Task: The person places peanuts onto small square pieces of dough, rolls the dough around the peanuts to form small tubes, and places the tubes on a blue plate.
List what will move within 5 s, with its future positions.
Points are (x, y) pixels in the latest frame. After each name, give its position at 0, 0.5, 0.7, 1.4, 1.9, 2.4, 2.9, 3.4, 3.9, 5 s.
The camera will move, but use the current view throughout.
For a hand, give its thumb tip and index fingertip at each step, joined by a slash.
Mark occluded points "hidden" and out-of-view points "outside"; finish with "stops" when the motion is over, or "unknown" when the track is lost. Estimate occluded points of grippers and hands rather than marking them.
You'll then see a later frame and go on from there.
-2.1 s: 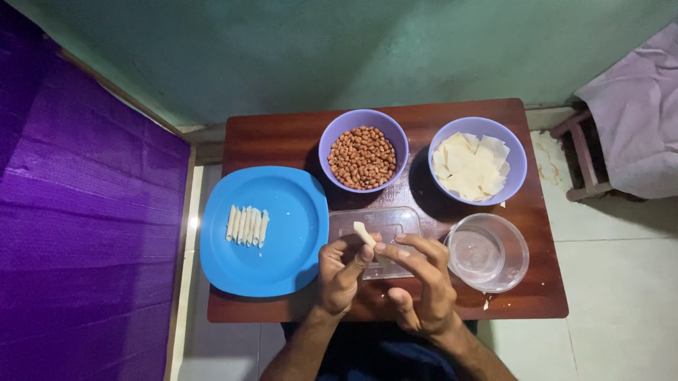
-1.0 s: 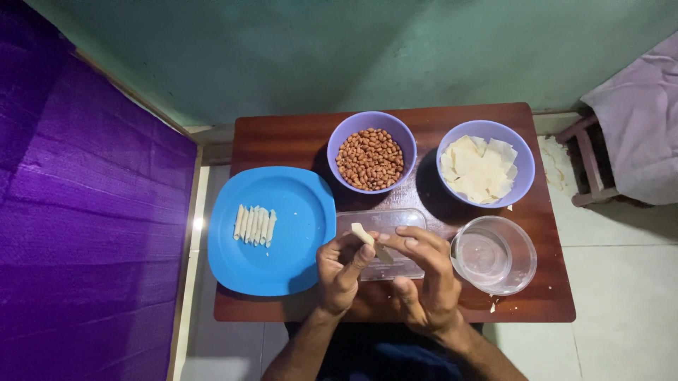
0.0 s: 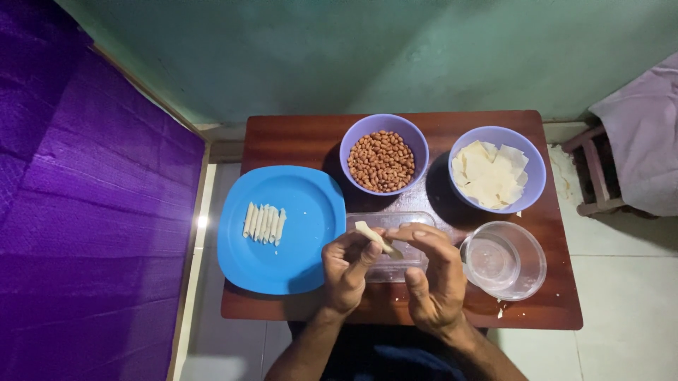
rolled dough tube: (376, 238) (368, 235) (362, 229) (318, 230) (287, 237) (283, 230) stops
left hand: (379, 243)/(385, 241) (369, 238)/(374, 234) (360, 234)/(365, 228) (326, 234)/(317, 223) (264, 255)/(247, 245) (278, 249)/(271, 246) (276, 244)/(272, 249) (276, 248)/(267, 247) (266, 228)/(262, 226) (267, 225)/(264, 223)
right hand: (413, 273)/(416, 238) (403, 263)/(403, 226) (372, 248)/(386, 214) (327, 237)/(334, 200) (291, 234)/(280, 208) (286, 225)/(276, 200) (288, 215)/(276, 198) (294, 224)/(281, 199) (289, 229)/(286, 221) (289, 228)/(288, 224)

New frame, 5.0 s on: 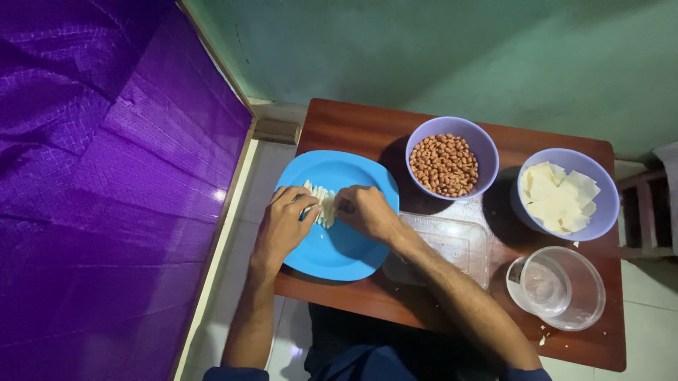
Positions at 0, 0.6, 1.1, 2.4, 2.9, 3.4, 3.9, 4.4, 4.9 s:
left hand: (320, 207)/(317, 205) (325, 207)/(319, 204) (340, 206)/(340, 201) (443, 197)/(473, 157) (443, 167)/(455, 158) (450, 186)/(471, 156) (439, 179)/(456, 160) (452, 164)/(456, 155) (526, 183)/(532, 172)
right hand: (339, 215)/(338, 210) (340, 216)/(338, 211) (358, 231)/(360, 235) (546, 227)/(541, 177) (576, 202)/(568, 178) (567, 212)/(568, 190) (578, 201)/(569, 181) (585, 198)/(572, 183) (557, 227)/(553, 188)

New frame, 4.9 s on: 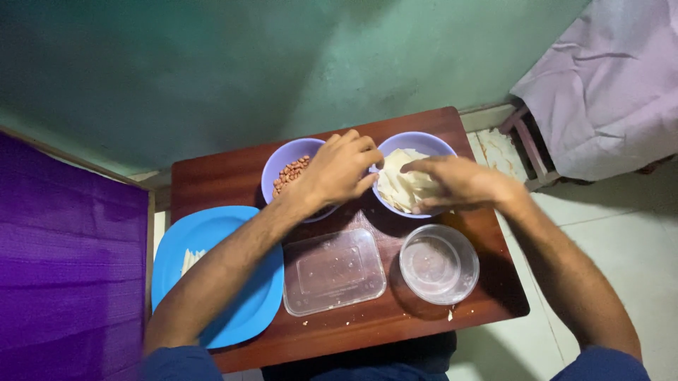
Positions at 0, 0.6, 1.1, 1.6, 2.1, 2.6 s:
small square dough piece: hidden (415, 160) (430, 158) (428, 163) (416, 165) (418, 165)
left hand: (376, 178)/(377, 166) (393, 182)/(393, 168) (395, 184)/(405, 154) (404, 177)/(408, 168) (403, 167)/(424, 136) (410, 172)/(420, 148)
right hand: (416, 208)/(405, 172) (418, 179)/(412, 155) (433, 161)/(426, 151) (439, 157)/(430, 148) (422, 179)/(413, 159) (425, 148)/(425, 169)

